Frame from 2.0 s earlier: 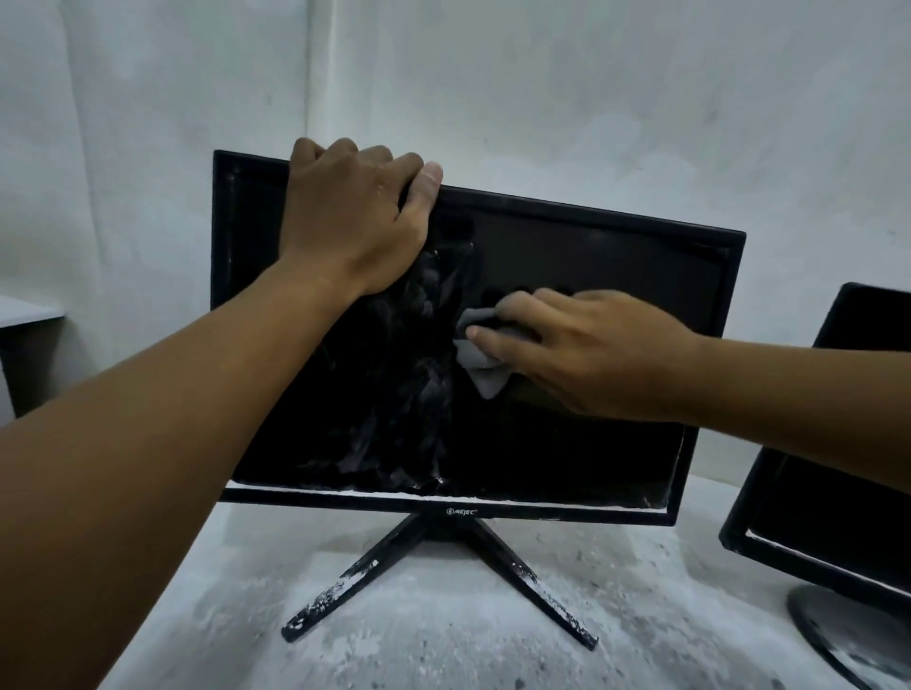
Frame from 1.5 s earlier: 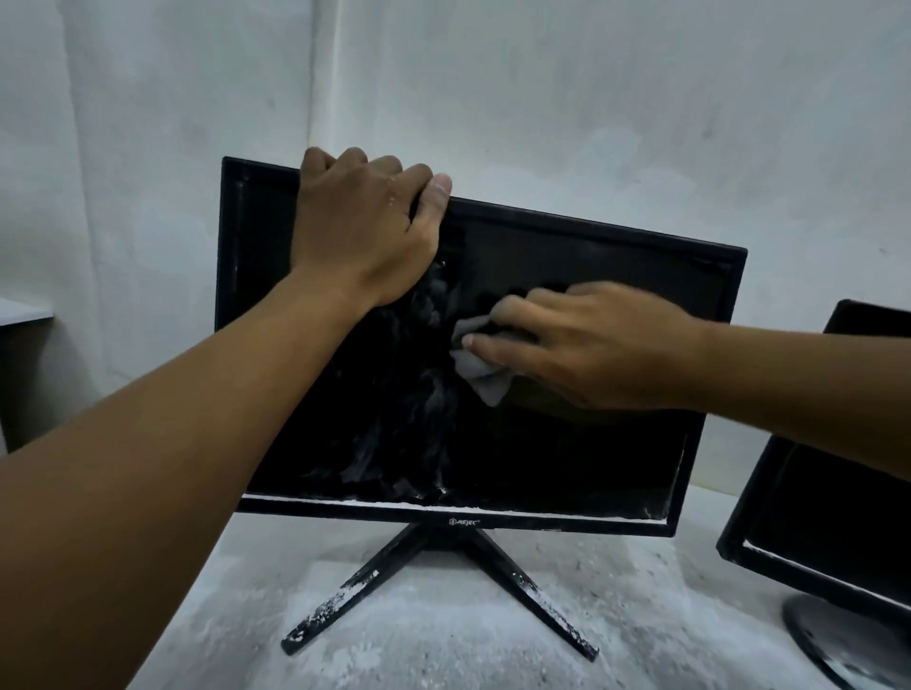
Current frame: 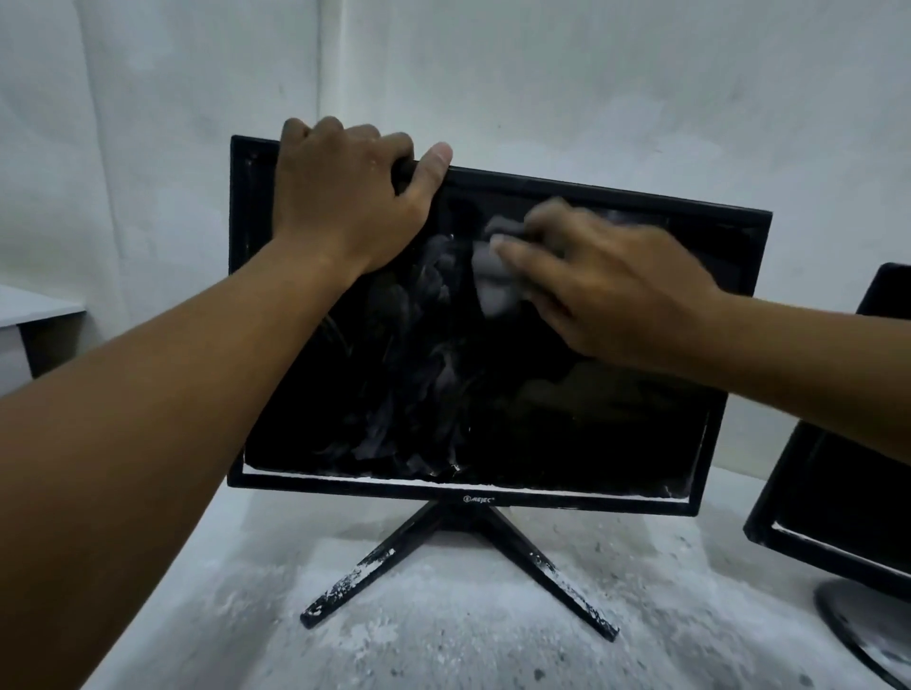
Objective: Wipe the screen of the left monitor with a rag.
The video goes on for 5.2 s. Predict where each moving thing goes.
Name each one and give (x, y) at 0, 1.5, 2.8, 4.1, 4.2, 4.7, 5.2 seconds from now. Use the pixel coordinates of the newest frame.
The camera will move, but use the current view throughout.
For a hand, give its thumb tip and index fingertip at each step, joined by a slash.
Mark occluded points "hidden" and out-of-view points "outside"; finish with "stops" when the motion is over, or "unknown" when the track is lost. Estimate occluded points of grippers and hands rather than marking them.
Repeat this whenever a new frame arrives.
gray cleaning rag: (503, 265) (487, 296) (465, 426) (462, 356) (464, 301) (465, 240) (463, 230)
left hand: (447, 140)/(403, 169) (407, 130)/(385, 179) stops
right hand: (533, 282)/(506, 237) (516, 316)/(493, 270) (510, 424)/(459, 403) (507, 351)/(454, 327) (505, 301)/(459, 270) (505, 255)/(469, 209) (497, 247)/(470, 195)

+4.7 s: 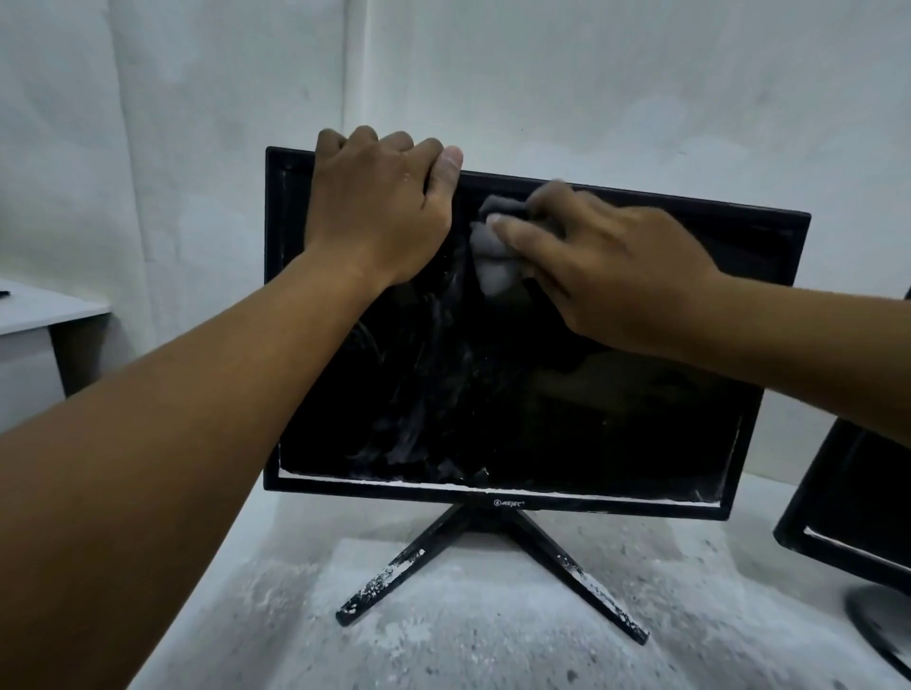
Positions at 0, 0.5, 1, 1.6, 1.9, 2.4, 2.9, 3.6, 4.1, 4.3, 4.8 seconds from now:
gray cleaning rag: (500, 245) (499, 235) (501, 235) (470, 362) (465, 319) (447, 374) (484, 314) (452, 347) (451, 350) (467, 221) (477, 225)
left hand: (444, 143)/(420, 183) (444, 143)/(422, 186) (449, 145)/(424, 183) (448, 143)/(424, 185) (447, 143)/(422, 183) (441, 142)/(416, 184) (445, 140)/(403, 171) (402, 134)/(385, 180) stops
right hand: (540, 260)/(505, 214) (532, 251)/(506, 201) (534, 256)/(505, 202) (509, 373)/(469, 338) (503, 329)/(468, 291) (491, 378)/(443, 351) (516, 325)/(485, 291) (491, 350)/(439, 330) (489, 352)/(445, 327) (500, 244)/(474, 194) (510, 246)/(485, 200)

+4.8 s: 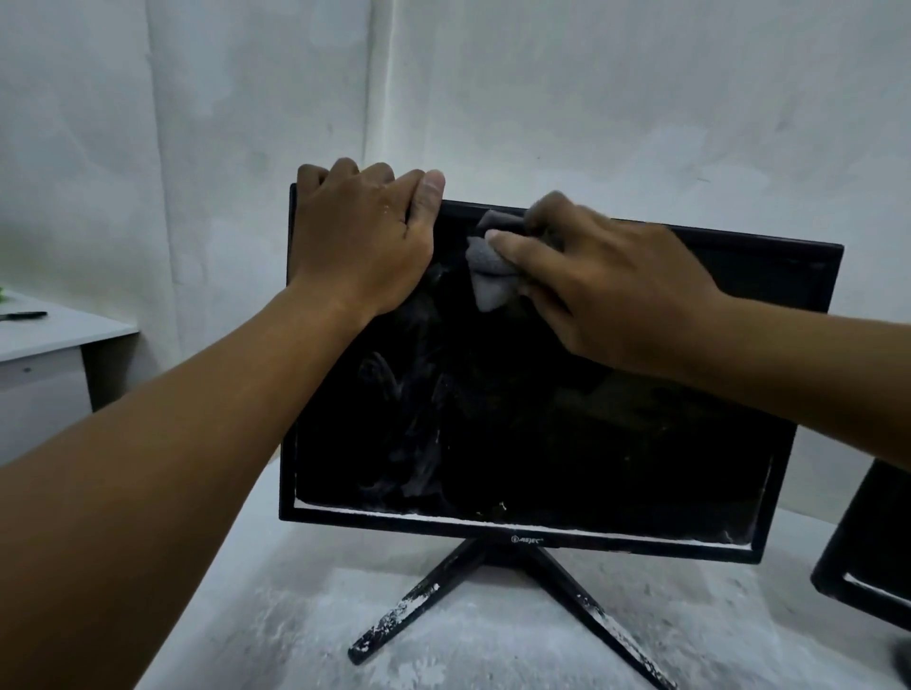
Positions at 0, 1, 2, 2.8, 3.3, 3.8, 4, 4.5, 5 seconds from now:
gray cleaning rag: (495, 259) (473, 303) (441, 407) (420, 432) (466, 332) (450, 258) (433, 361) (434, 404) (429, 431)
left hand: (426, 172)/(407, 213) (424, 173)/(404, 206) (422, 173)/(403, 211) (425, 170)/(408, 209) (395, 163)/(375, 207) (384, 164)/(370, 205) (377, 165)/(367, 208) (379, 165)/(369, 201) (378, 164)/(372, 199)
right hand: (528, 280)/(503, 234) (507, 328)/(479, 277) (494, 418)/(442, 381) (467, 438)/(412, 403) (506, 345)/(464, 305) (485, 282)/(458, 233) (476, 373)/(423, 335) (481, 399)/(425, 379) (473, 420)/(419, 404)

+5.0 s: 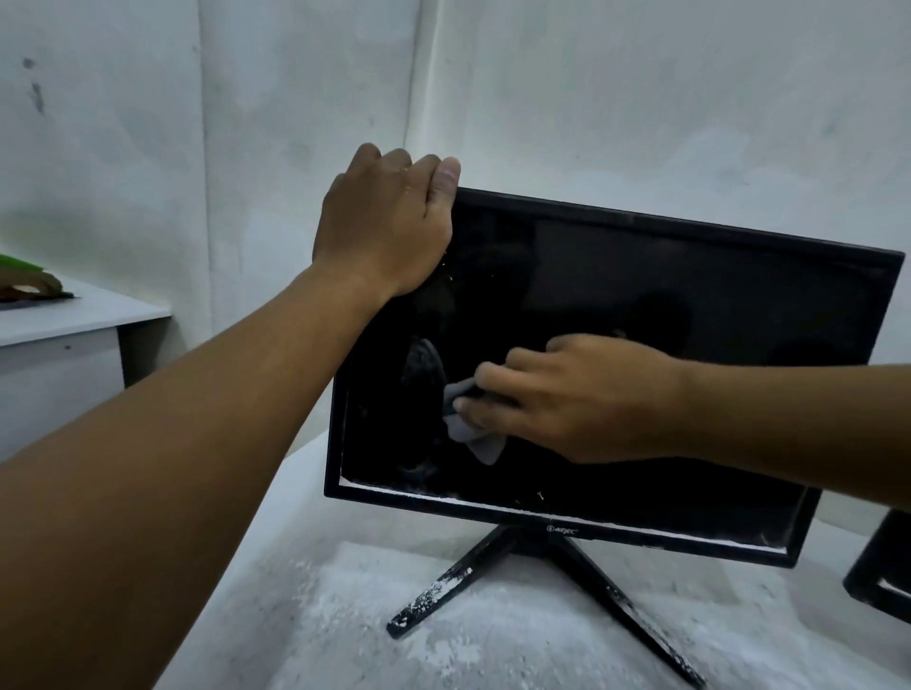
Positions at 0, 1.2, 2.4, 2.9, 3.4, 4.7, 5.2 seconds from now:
gray cleaning rag: (475, 418) (455, 302) (466, 407) (447, 339) (436, 290) (424, 240) (407, 263)
left hand: (439, 158)/(426, 192) (435, 156)/(421, 175) (423, 156)/(404, 190) (413, 156)/(394, 195) (412, 153)/(398, 195) (381, 172)/(418, 188) (380, 173)/(417, 194)
right hand: (519, 409)/(466, 392) (492, 325)/(464, 275) (512, 401)/(464, 378) (484, 342)/(445, 309) (471, 302)/(442, 263) (457, 268)/(430, 212) (441, 282)/(413, 237)

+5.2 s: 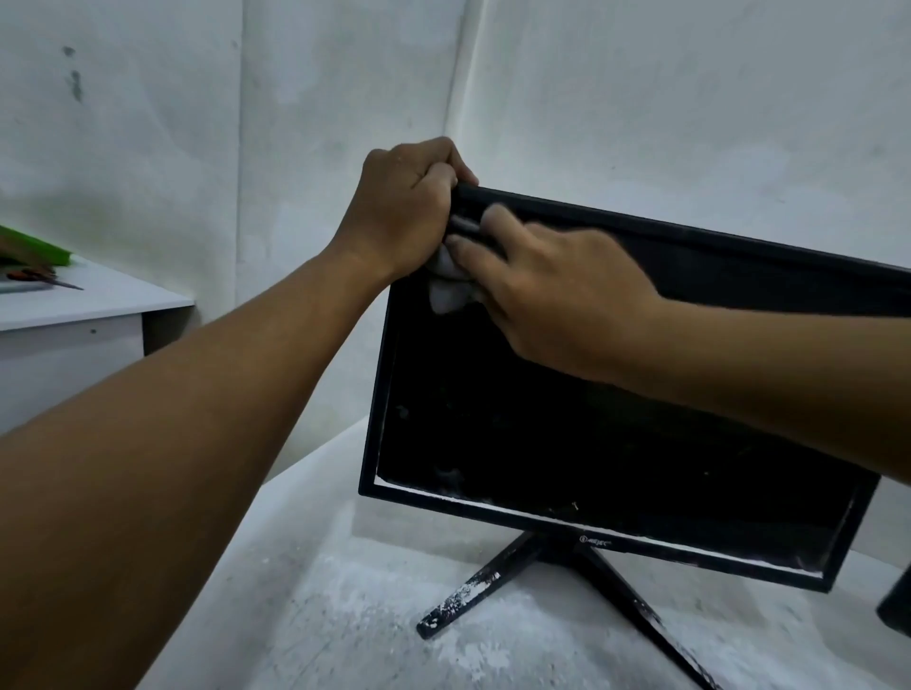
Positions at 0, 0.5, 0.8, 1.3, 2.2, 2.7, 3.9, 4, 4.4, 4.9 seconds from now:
gray cleaning rag: (457, 265) (452, 274) (432, 403) (408, 469) (439, 482) (443, 419) (445, 420) (438, 297) (450, 432) (466, 444)
left hand: (434, 175)/(468, 197) (435, 172)/(468, 194) (434, 172)/(470, 194) (431, 174)/(463, 196) (426, 169)/(459, 194) (431, 172)/(463, 196) (439, 156)/(471, 196) (443, 154)/(470, 193) (469, 180)/(464, 198) (463, 171)/(457, 197)
right hand: (490, 286)/(465, 240) (491, 299)/(465, 244) (471, 402)/(426, 374) (442, 465)/(397, 440) (489, 496)/(436, 457) (488, 418)/(437, 389) (488, 416)/(437, 386) (485, 316)/(448, 266) (490, 424)/(440, 399) (509, 442)/(460, 415)

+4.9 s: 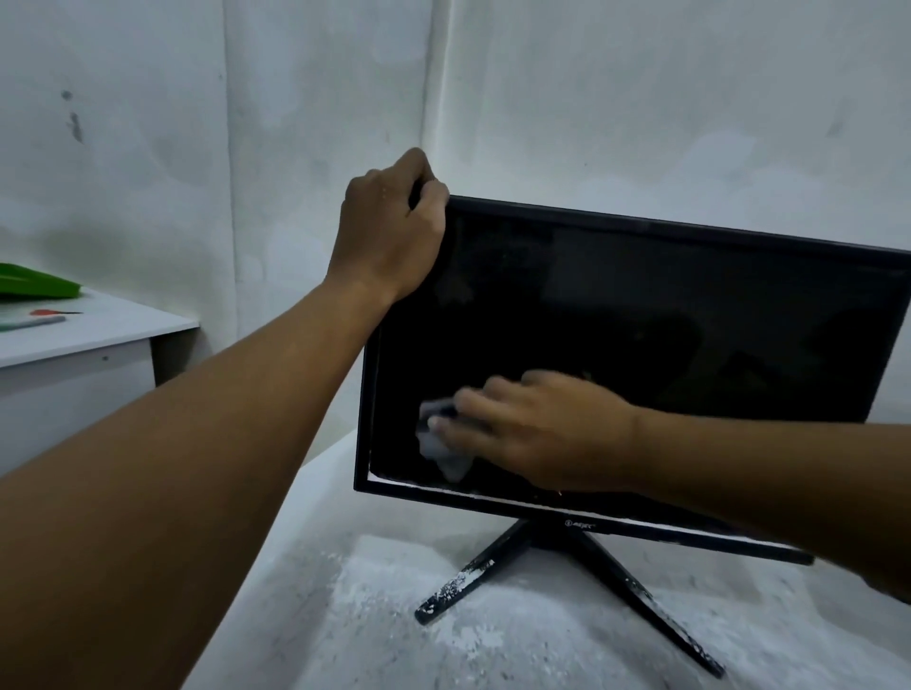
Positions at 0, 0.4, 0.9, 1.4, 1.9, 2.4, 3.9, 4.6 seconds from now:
gray cleaning rag: (448, 437) (473, 394) (513, 518) (535, 489) (588, 488) (682, 470) outside outside
left hand: (425, 184)/(423, 207) (414, 177)/(420, 212) (457, 211)/(440, 197) (542, 340)/(550, 307) (601, 462)/(586, 455) (679, 486)/(642, 486) outside outside
right hand: (487, 433)/(442, 410) (520, 405)/(467, 375) (543, 529)/(491, 493) (562, 506)/(514, 457) (614, 506)/(588, 462) (690, 521)/(693, 432) outside outside

